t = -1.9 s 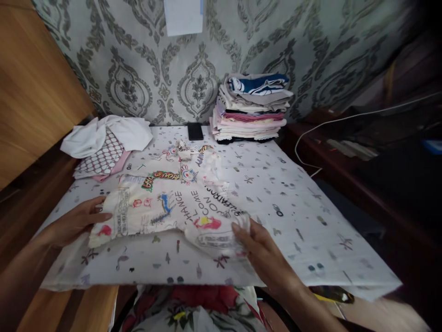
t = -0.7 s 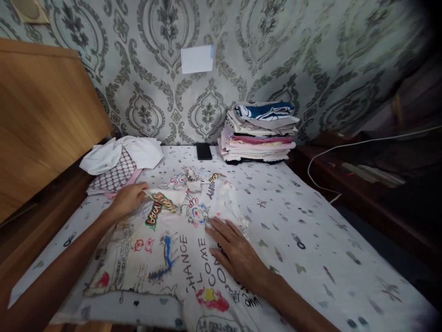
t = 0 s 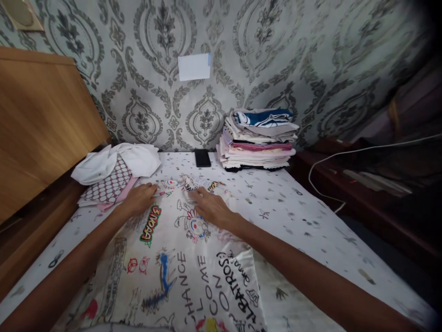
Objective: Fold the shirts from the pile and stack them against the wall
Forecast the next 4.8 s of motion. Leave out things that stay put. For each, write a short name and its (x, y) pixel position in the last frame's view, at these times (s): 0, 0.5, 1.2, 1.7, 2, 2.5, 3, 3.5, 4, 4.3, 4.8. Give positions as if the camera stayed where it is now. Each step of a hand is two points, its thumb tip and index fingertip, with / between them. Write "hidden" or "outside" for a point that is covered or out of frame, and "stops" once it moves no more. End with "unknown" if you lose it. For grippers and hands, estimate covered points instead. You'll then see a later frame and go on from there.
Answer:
white shirt with colorful graffiti print: (173, 249) (174, 236) (174, 238) (175, 237) (172, 246) (173, 255) (180, 258) (183, 256) (182, 254) (184, 260) (174, 256)
left hand: (153, 196)/(156, 193) (142, 165)/(143, 166) (154, 183)/(156, 176) (166, 182)/(168, 175) (144, 176)/(145, 174) (132, 204)/(132, 201) (198, 234)/(200, 230) (197, 210)/(184, 221) (191, 242)/(189, 250) (190, 249)/(193, 248) (124, 207)/(132, 204)
right hand: (200, 204)/(191, 197) (202, 155)/(201, 154) (202, 151)/(204, 152) (202, 156)/(208, 159) (205, 186)/(209, 190) (219, 236)/(217, 235) (228, 194)/(230, 193) (228, 194)/(228, 190) (230, 193)/(227, 192) (231, 193)/(227, 188) (215, 243)/(203, 242)

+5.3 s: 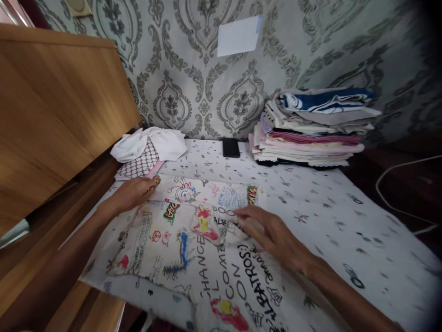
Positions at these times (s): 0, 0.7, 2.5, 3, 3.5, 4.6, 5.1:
white shirt with colorful graffiti print: (195, 240) (196, 241) (199, 247) (196, 247) (202, 252) (205, 211) (206, 212)
left hand: (161, 187)/(163, 186) (185, 190)/(186, 176) (198, 276)/(208, 254) (134, 259)/(150, 260) unknown
right hand: (239, 219)/(230, 213) (228, 199)/(230, 185) outside outside outside (289, 241)/(275, 238) (278, 257)/(271, 236)

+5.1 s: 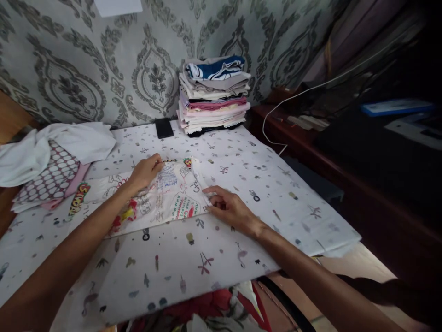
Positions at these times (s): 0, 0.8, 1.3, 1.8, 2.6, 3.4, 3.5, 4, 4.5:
left hand: (163, 163)/(160, 166) (162, 168)/(160, 170) (155, 172)/(151, 174) (151, 174)/(150, 175) (149, 174)/(148, 175) (147, 174)/(149, 168) (147, 174)/(149, 169) (147, 173)/(148, 168) (149, 205)/(144, 188)
right hand: (207, 206)/(201, 193) (209, 211)/(198, 198) (211, 209)/(202, 189) (216, 211)/(203, 201) (209, 188)/(202, 188) (182, 159)/(183, 163) (181, 160)/(183, 163) (184, 163)/(182, 162) (166, 182)/(162, 172)

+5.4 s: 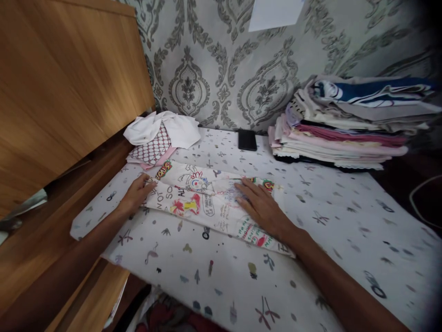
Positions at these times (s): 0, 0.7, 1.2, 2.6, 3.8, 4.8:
left hand: (160, 181)/(154, 183) (158, 187)/(155, 187) (159, 189)/(155, 189) (157, 186)/(154, 189) (174, 196)/(180, 185) (178, 179)/(176, 168)
right hand: (239, 198)/(234, 185) (284, 203)/(281, 208) (277, 209)/(275, 208) (274, 208)/(279, 214) (279, 209)/(277, 200) (240, 187)/(239, 176)

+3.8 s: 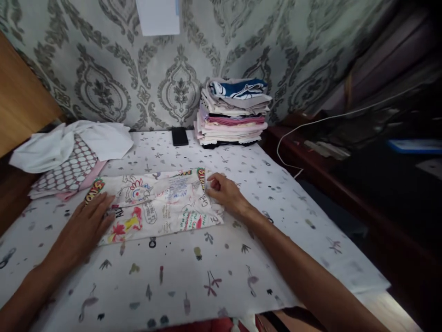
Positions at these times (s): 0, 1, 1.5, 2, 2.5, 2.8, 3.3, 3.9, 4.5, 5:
white shirt with colorful graffiti print: (153, 204) (155, 206) (151, 203) (154, 204) (154, 203) (151, 203) (150, 203) (152, 202) (167, 201) (168, 201)
left hand: (108, 219)/(117, 202) (112, 197)/(109, 185) (98, 201)/(105, 191) (125, 209)/(128, 193) (113, 204)/(115, 189) (75, 199)/(80, 192) (91, 202)/(78, 212) (91, 199)/(86, 208) (144, 199)/(142, 194) (149, 199)/(149, 192)
right hand: (208, 190)/(205, 183) (178, 183)/(176, 172) (210, 167)/(203, 165) (198, 187)/(191, 182) (182, 205)/(181, 185) (181, 204)/(179, 188) (158, 203)/(151, 196) (121, 204)/(121, 201) (145, 182)/(139, 187) (145, 182)/(146, 186)

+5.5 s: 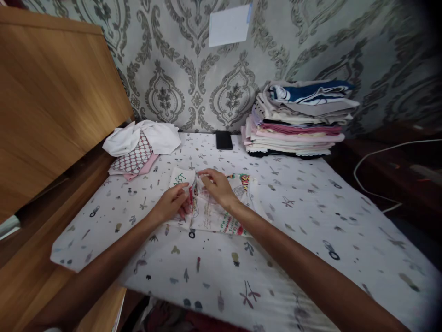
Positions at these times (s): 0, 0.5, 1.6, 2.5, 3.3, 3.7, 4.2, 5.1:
white shirt with colorful graffiti print: (211, 202) (209, 202) (232, 203) (240, 206) (237, 207) (240, 207) (239, 201) (240, 206)
left hand: (190, 192)/(191, 185) (184, 213)/(184, 194) (252, 187)/(240, 180) (265, 216)/(256, 212) (252, 199)/(247, 201) (255, 199)/(253, 201) (267, 231)/(259, 224) (279, 270)/(280, 232)
right hand: (196, 177)/(193, 175) (190, 184)/(187, 174) (250, 179)/(235, 177) (268, 182)/(238, 180) (265, 178)/(233, 177) (260, 172)/(250, 178) (250, 184)/(250, 177) (231, 186)/(229, 175)

